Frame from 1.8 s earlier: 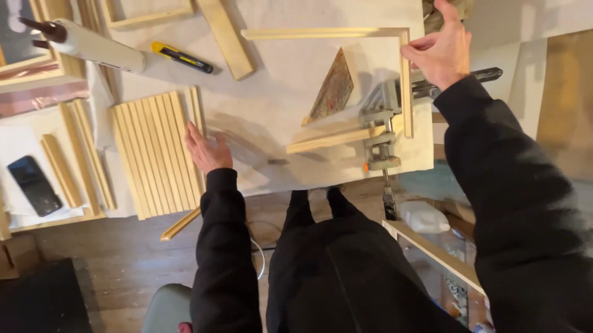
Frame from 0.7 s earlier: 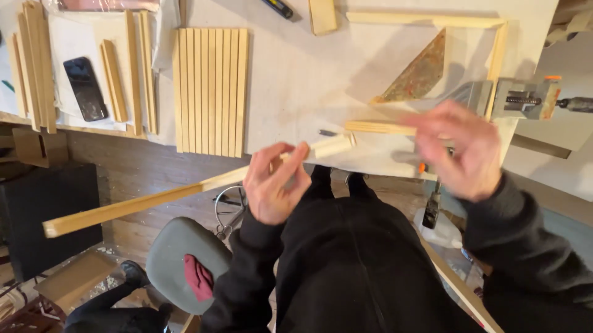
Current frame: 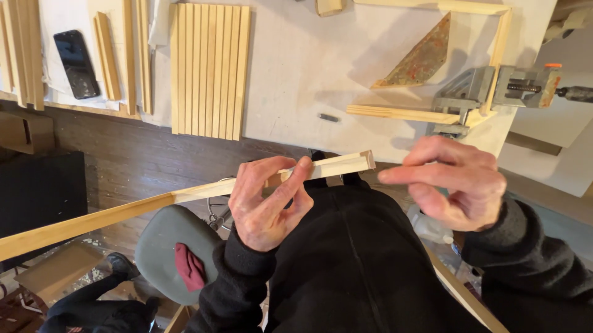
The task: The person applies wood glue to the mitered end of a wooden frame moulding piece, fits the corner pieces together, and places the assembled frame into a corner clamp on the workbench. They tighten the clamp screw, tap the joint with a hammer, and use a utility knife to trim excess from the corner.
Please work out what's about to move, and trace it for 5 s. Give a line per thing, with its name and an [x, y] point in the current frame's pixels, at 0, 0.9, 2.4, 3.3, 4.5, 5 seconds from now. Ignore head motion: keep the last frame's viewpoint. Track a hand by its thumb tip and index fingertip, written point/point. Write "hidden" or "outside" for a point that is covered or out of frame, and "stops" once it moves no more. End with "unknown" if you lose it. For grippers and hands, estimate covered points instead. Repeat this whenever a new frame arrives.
L-shaped wooden frame half: [176, 196] [171, 198] [164, 205] [169, 149] [243, 185] [226, 183]
left hand: [295, 185]/[306, 161] [296, 187]/[310, 163] [291, 189]/[302, 165] [208, 190]/[217, 162] [316, 177]/[344, 140] [304, 181]/[332, 148]
right hand: [405, 181]/[392, 170] [395, 167]/[382, 153] [413, 177]/[395, 177] [383, 114]/[382, 75] [361, 168]/[386, 86] [411, 153]/[398, 138]

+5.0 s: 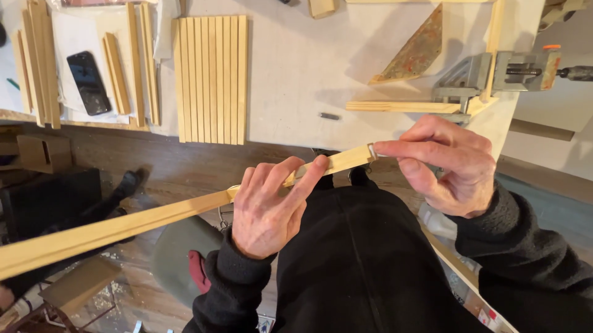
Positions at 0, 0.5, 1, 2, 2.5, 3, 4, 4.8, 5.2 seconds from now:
L-shaped wooden frame half: [221, 198] [219, 195] [217, 196] [219, 195] [223, 193] [229, 196] [274, 198] [327, 163] [341, 103]
left hand: [298, 192]/[321, 158] [296, 193]/[320, 156] [297, 196]/[319, 156] [295, 197]/[320, 158] [302, 198]/[328, 160] [300, 199]/[323, 162] [323, 199]/[357, 178] [291, 77]/[322, 33] [326, 48]/[319, 28]
right hand: [400, 160]/[386, 146] [409, 162]/[394, 154] [396, 165]/[386, 151] [405, 165]/[393, 150] [406, 159]/[388, 144] [446, 165]/[416, 143] [378, 173]/[382, 149] [445, 160]/[456, 127] [444, 107]/[440, 66]

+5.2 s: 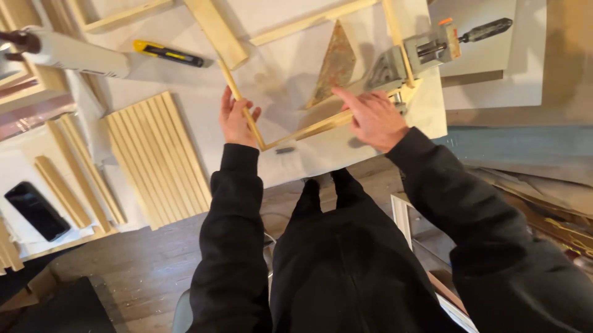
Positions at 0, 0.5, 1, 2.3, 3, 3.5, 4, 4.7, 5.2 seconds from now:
L-shaped wooden frame half: [272, 144] [274, 139] [270, 119] [275, 136] [301, 107] [301, 107] [290, 139] [299, 144] [299, 144]
L-shaped wooden frame half: [361, 5] [361, 5] [361, 5] [361, 5] [361, 5] [361, 5] [361, 5] [381, 28] [392, 43]
rusty triangular plate: [335, 65] [335, 65] [335, 65] [335, 65] [335, 65] [335, 65] [335, 65] [335, 65] [393, 81]
wide wooden block: [219, 31] [219, 31] [214, 26] [222, 46] stops
left hand: [244, 101]/[232, 87] [246, 101]/[236, 90] [235, 53]/[217, 50] [255, 120]/[243, 103] [312, 135]/[319, 76] [321, 136]/[331, 88] [359, 132]/[356, 112] [361, 124]/[359, 103] [375, 97]/[371, 74]
right hand: [355, 120]/[335, 89] [351, 119]/[334, 92] [357, 107]/[349, 73] [356, 127]/[338, 96] [355, 199]/[338, 127] [342, 215]/[342, 137] [429, 83]/[437, 53] [404, 66]/[406, 45] [400, 63]/[405, 42]

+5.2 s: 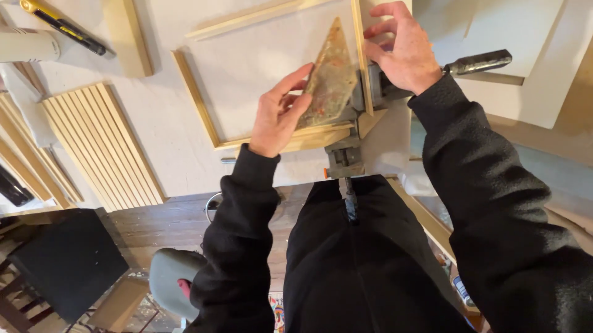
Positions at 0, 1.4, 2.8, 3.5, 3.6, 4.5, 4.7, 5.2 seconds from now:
L-shaped wooden frame half: [228, 144] [228, 144] [216, 147] [221, 145] [221, 144] [212, 139] stops
L-shaped wooden frame half: [356, 14] [357, 32] stops
rusty triangular plate: [330, 83] [339, 96] [322, 108] [324, 102] [323, 100] [338, 83] [334, 82] [340, 81]
mitered wooden spacer strip: [313, 141] [313, 141] [302, 138] [304, 135] [305, 134] [333, 127] stops
left hand: [309, 100]/[309, 68] [313, 126]/[303, 89] [280, 149]/[281, 128] [279, 145]/[280, 133] [283, 147]/[288, 135] [324, 140]/[326, 129] stops
right hand: [363, 46]/[375, 14] [356, 76]/[351, 47] [333, 115]/[315, 87] [336, 108]/[323, 82] [335, 108]/[322, 82] [337, 214]/[353, 202] [350, 205]/[341, 208] [347, 201]/[331, 204]

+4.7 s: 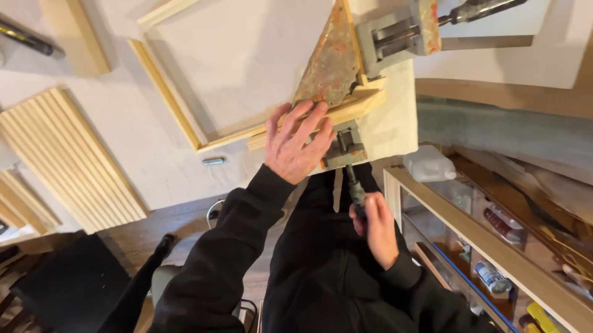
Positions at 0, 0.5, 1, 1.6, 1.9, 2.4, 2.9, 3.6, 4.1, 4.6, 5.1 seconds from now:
L-shaped wooden frame half: [347, 11] [347, 11] [347, 11] [347, 11] [347, 11] outside outside stops
rusty triangular plate: [330, 65] [336, 62] [337, 62] [338, 54] [323, 69] [315, 77] [317, 81] [317, 78] [315, 74] [311, 72] [314, 63]
black clamp screw handle: [489, 6] [489, 6] [489, 6] [489, 6] [489, 6] [489, 6] [489, 6] [467, 27] [466, 30] [453, 25] [439, 32]
left hand: [330, 129]/[328, 119] [334, 130]/[328, 121] [336, 131]/[330, 122] [335, 126]/[330, 115] [340, 139]/[343, 110] [346, 142]/[347, 103] [349, 139]/[351, 104] [348, 136]/[348, 101] [342, 137]/[344, 102] [342, 136]/[344, 102] [343, 129]/[346, 96]
right hand: [369, 198]/[360, 203] [365, 195]/[348, 201] [364, 202]/[357, 196] [369, 179]/[345, 196] [370, 60]/[358, 40] outside outside [473, 11]/[486, 40] [468, 18]/[463, 47] [458, 20]/[463, 33] [438, 43]/[460, 35]

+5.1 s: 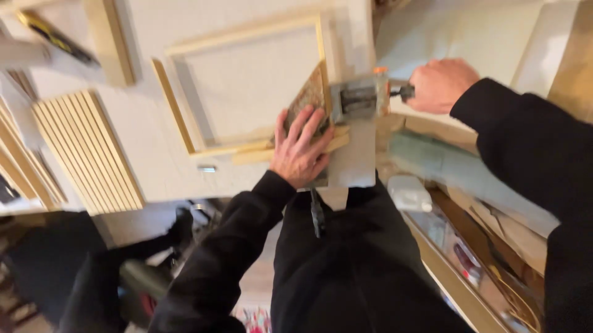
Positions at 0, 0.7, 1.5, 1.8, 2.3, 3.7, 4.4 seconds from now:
L-shaped wooden frame half: [204, 153] [204, 153] [204, 153] [190, 117] [199, 115] [213, 146] [216, 147]
L-shaped wooden frame half: [298, 22] [298, 22] [298, 22] [298, 22] [298, 22] [298, 22] [322, 9]
rusty triangular plate: [311, 97] [324, 87] [324, 83] [316, 100] stops
black clamp screw handle: [318, 218] [315, 211] hidden hidden [338, 212] hidden hidden
left hand: [326, 154]/[332, 128] [326, 146]/[336, 121] [326, 142]/[340, 112] [263, 129]/[270, 113] [260, 135]/[272, 126] [253, 136]/[262, 123] [255, 136]/[263, 124]
right hand: [412, 99]/[429, 96] [323, 209]/[306, 219] [294, 165]/[352, 145] [299, 158]/[347, 134] [303, 158]/[339, 135] [343, 146]/[361, 142] [346, 136]/[353, 135]

